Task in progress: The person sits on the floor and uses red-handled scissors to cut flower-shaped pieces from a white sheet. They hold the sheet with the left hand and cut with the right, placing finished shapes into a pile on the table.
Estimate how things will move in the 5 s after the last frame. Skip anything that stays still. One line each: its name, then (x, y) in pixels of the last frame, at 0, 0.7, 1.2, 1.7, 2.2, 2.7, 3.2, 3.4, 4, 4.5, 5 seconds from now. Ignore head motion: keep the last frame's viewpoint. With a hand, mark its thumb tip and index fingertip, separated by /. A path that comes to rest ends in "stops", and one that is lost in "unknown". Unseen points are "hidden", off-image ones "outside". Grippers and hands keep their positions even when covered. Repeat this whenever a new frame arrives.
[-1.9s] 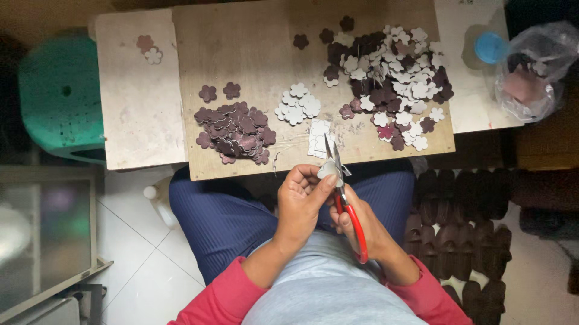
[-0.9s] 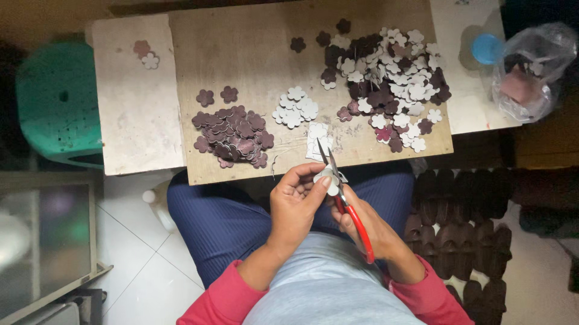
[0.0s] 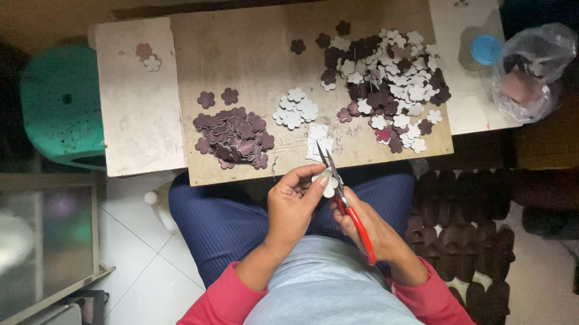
white flower cutout: (326, 182) (316, 180) (311, 172) (315, 174) (311, 172) (306, 170) (311, 172) stops
left hand: (324, 181)/(323, 166) (312, 176)/(309, 161) (315, 176)/(305, 156) (320, 179)/(310, 160) (314, 177)/(305, 158) (309, 175)/(297, 155) (314, 178)/(303, 156) (313, 178)/(299, 155) (315, 178)/(301, 153) (311, 179)/(294, 150) (308, 177)/(296, 153)
right hand: (341, 218)/(328, 192) (338, 219)/(336, 214) (337, 218)/(334, 215) (336, 217)/(333, 206) (337, 220)/(337, 214) (335, 222)/(337, 220) (335, 223)/(331, 211) (335, 223)/(336, 215) (338, 223)/(334, 214) (337, 227)/(341, 219) (335, 229)/(332, 215)

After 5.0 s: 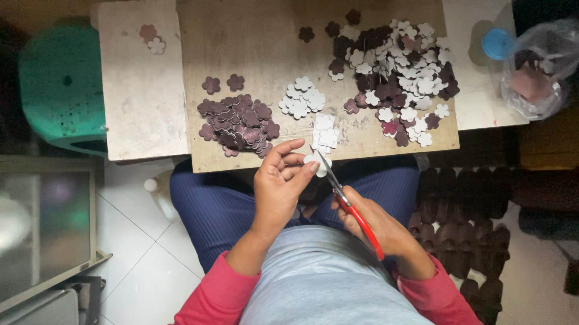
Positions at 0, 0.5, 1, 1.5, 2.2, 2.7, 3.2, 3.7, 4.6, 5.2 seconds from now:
red-handled scissors: (342, 194) (343, 187) (342, 187) (342, 185) (343, 187) (343, 187) (342, 187) (341, 189) (351, 178) (357, 165)
white flower cutout: (317, 163) (328, 168) (326, 167) (330, 170) (330, 172) (328, 173) (323, 171) (314, 166) (301, 128) hidden
left hand: (314, 166)/(302, 142) (327, 172)/(322, 165) (328, 172)/(323, 170) (332, 175)/(327, 177) (332, 173)/(328, 160) (330, 174)/(325, 160) (325, 171)/(320, 156) (318, 168)/(310, 150) (298, 135)/(289, 117) (331, 166)/(338, 137)
right hand: (339, 219)/(336, 206) (346, 213)/(325, 183) (342, 214)/(327, 178) (336, 212)/(329, 185) (342, 213)/(330, 171) (346, 213)/(327, 179) (343, 210)/(332, 200) (338, 211)/(340, 206) (354, 186)/(341, 195) (344, 180)/(358, 178)

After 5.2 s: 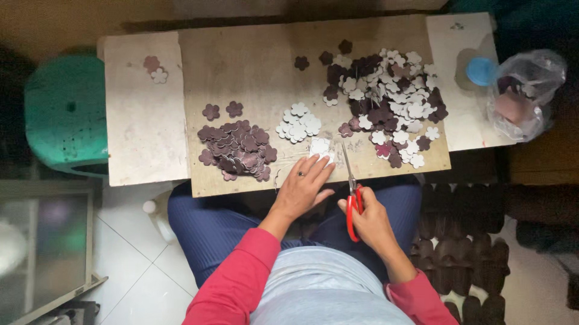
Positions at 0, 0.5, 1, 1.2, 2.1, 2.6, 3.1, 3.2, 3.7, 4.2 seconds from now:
red-handled scissors: (353, 186) (356, 184) (362, 192) (363, 186) (563, 99) (436, 143) (459, 138) (489, 121) outside (423, 113)
clear plastic bag of pieces: (525, 95) (525, 95) (525, 95) (525, 95) (574, 88) (474, 115) (482, 114) (502, 102) (574, 20) (461, 38)
left hand: (328, 188)/(334, 160) (316, 172)/(338, 151) (314, 172)/(335, 151) (312, 172)/(331, 152) (321, 189)/(321, 155) (318, 178)/(315, 152) (323, 168)/(315, 148) (324, 167)/(315, 147) (319, 159)/(316, 145) (321, 154)/(314, 142)
right hand: (341, 201)/(354, 199) (338, 191)/(354, 191) (346, 202)/(362, 196) (348, 198)/(362, 193) (546, 101)/(569, 93) (434, 151)/(454, 139) (450, 145)/(467, 142) (479, 133)/(498, 126) outside (417, 129)/(436, 117)

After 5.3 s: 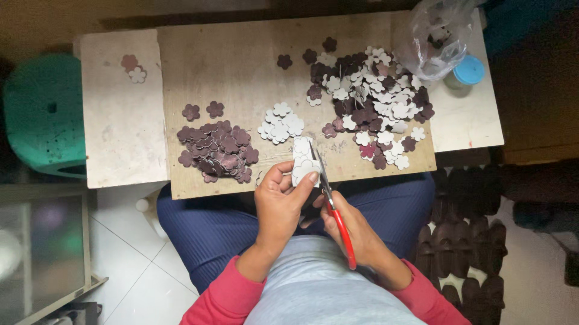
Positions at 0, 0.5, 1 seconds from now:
right hand: (323, 218)/(319, 205) (327, 218)/(323, 210) (331, 223)/(330, 220)

